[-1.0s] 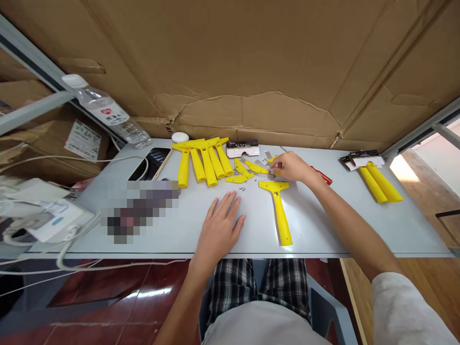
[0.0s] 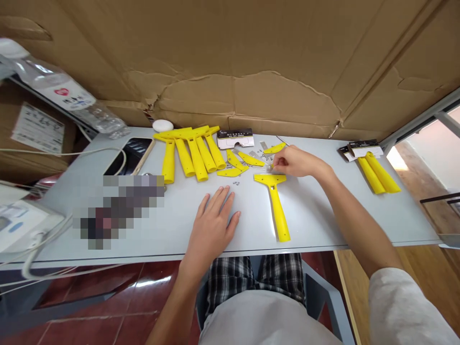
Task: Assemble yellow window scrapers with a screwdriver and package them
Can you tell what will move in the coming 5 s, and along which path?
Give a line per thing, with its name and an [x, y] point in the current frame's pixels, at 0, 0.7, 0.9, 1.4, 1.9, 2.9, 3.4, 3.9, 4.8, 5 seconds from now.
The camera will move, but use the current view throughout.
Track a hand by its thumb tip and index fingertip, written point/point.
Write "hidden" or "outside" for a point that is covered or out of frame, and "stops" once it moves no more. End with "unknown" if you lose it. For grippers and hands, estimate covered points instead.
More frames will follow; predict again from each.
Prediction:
thin metal scraper blade: [269, 167] [262, 169] [260, 170] [260, 171] [260, 172] [261, 172] [263, 173] [268, 173] stops
left hand: [237, 212]/[238, 194] [258, 182]/[262, 173] [258, 182]/[261, 177] [255, 181]/[258, 179] [254, 182]/[258, 181] [254, 183]/[259, 182] [255, 182]/[258, 180] [255, 183]/[257, 183] [257, 183]/[261, 180] [253, 179]/[261, 177]
right hand: [276, 170]/[278, 173] [267, 178]/[266, 181] [264, 178]/[264, 181] [278, 175]/[264, 180] [276, 178]/[261, 181] [276, 176]/[263, 178] [271, 194]/[268, 184] [287, 185]/[278, 174] [285, 182]/[274, 175] [284, 182]/[275, 170]

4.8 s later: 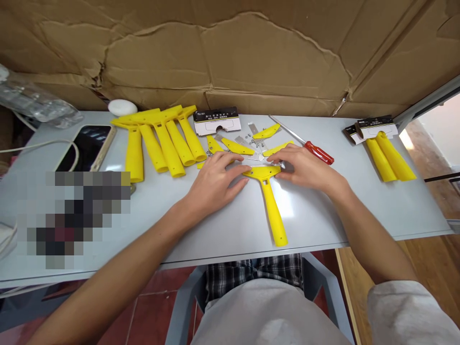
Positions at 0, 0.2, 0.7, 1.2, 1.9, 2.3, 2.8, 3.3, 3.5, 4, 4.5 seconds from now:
yellow window scraper: [270, 201] [270, 201] [270, 201] [270, 201] [270, 201] [270, 201] [272, 202] [257, 205] [252, 205] [256, 201] [256, 196]
thin metal scraper blade: [258, 163] [258, 161] [262, 165] [262, 165] [262, 165] [262, 165] [262, 164] [261, 171] [265, 181] stops
left hand: [245, 177]/[250, 171] [239, 172]/[248, 169] [231, 165]/[236, 163] [214, 157]/[221, 154] [225, 175]/[225, 177] [227, 172]/[229, 175] [286, 204]/[279, 194] [263, 216]/[259, 210] [250, 222]/[252, 215] [255, 206]/[257, 180] [256, 201]/[256, 179]
right hand: [279, 173]/[265, 165] [277, 175]/[265, 160] [215, 217]/[211, 213] [199, 263]/[193, 257] [297, 221]/[286, 221] [307, 156]/[301, 156] [308, 152]/[300, 153] [312, 153]/[305, 154] [311, 155]/[304, 155] [306, 159]/[299, 159] [305, 159]/[298, 159]

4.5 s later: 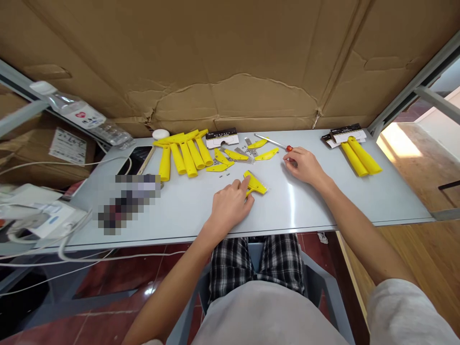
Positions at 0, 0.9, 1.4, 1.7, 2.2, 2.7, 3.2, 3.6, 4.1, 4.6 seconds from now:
yellow window scraper: [248, 191] [246, 186] [237, 180] [234, 181] [231, 179] [231, 179] [231, 181] [230, 179] [224, 174] [224, 172]
red-handled screwdriver: [287, 149] [285, 147] [283, 146] [283, 146] [283, 146] [283, 146] [283, 146] [283, 146] [287, 147] [296, 117]
thin metal scraper blade: [257, 179] [257, 173] [247, 155] [241, 155] [237, 152] [234, 153] [235, 154] [234, 153] [225, 147] [223, 146]
left hand: [247, 194]/[248, 178] [241, 195]/[248, 175] [244, 178]/[242, 175] [243, 179]/[237, 175] [241, 177]/[237, 175] [241, 178]/[235, 179] [241, 179]/[235, 179] [239, 177]/[235, 176] [233, 171]/[228, 168] [233, 169]/[229, 167]
right hand: [287, 161]/[282, 162] [285, 162]/[281, 164] [264, 153]/[261, 153] [256, 153]/[253, 156] [255, 146]/[259, 151] [243, 155]/[248, 161] [244, 159]/[249, 163] [246, 152]/[250, 156] [289, 151]/[288, 146] [304, 119]/[317, 106]

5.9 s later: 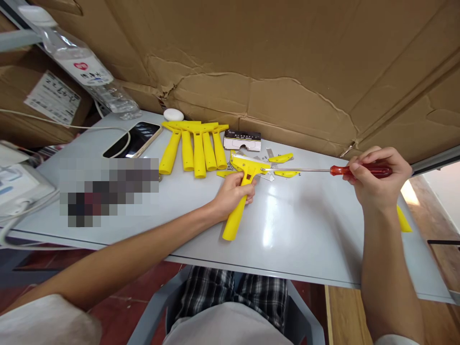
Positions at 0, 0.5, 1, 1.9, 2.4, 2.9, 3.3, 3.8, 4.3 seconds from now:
red-handled screwdriver: [332, 171] [324, 165] [313, 158] [323, 154] [321, 155] [322, 156] [314, 160] [316, 159] [318, 158]

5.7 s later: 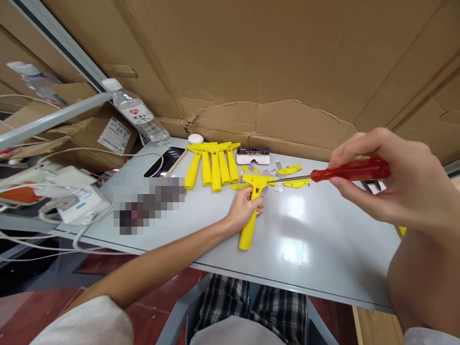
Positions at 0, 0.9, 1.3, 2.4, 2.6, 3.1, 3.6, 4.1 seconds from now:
yellow window scraper: [253, 204] [253, 204] [252, 205] [253, 204] [253, 205] [254, 205] [248, 209] [256, 221]
red-handled screwdriver: [313, 175] [312, 173] [316, 177] [313, 172] [311, 172] [309, 179] [337, 172] [322, 174]
left hand: [266, 203]/[260, 200] [267, 202]/[259, 198] [266, 202]/[260, 199] [269, 203]/[259, 200] [270, 202]/[260, 201] [269, 204]/[261, 200] [263, 199]/[256, 202] [271, 210]/[271, 200]
right hand: [332, 179]/[341, 169] [335, 178]/[343, 161] [340, 180]/[339, 169] [328, 174]/[334, 167] [327, 176]/[331, 171] [324, 178]/[323, 176] [348, 169]/[358, 173] [331, 176]/[336, 174]

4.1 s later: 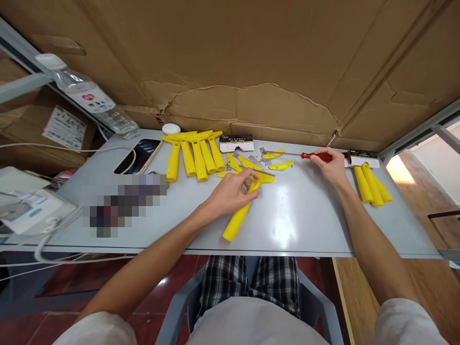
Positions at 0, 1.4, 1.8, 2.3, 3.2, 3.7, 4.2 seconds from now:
yellow window scraper: [246, 201] [263, 201] stops
red-handled screwdriver: [303, 155] [297, 162] stops
left hand: [259, 190]/[259, 182] [225, 207]/[232, 203] [227, 207]/[231, 203] [241, 223]/[249, 221] [232, 173]/[237, 167] [236, 166]/[237, 166] [244, 175]/[249, 172]
right hand: [310, 156]/[314, 154] [302, 169]/[300, 158] [301, 168]/[301, 158] [302, 168]/[300, 160] [301, 168]/[298, 163] [294, 172]/[291, 170] [286, 180]/[283, 177]

